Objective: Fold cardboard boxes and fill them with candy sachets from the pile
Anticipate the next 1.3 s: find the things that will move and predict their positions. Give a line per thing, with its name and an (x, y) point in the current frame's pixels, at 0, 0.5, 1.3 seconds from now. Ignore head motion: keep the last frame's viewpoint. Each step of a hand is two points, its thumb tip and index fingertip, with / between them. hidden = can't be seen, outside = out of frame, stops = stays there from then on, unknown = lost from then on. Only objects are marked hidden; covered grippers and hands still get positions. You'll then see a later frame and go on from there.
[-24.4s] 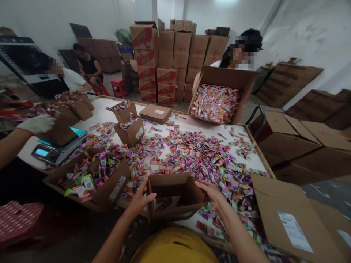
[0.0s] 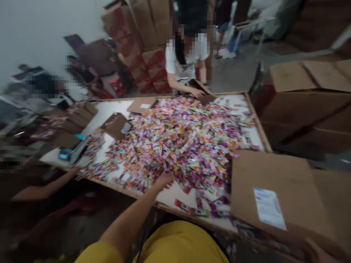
left hand: (177, 174)/(175, 178) (157, 197)/(156, 195) (134, 172)/(136, 166)

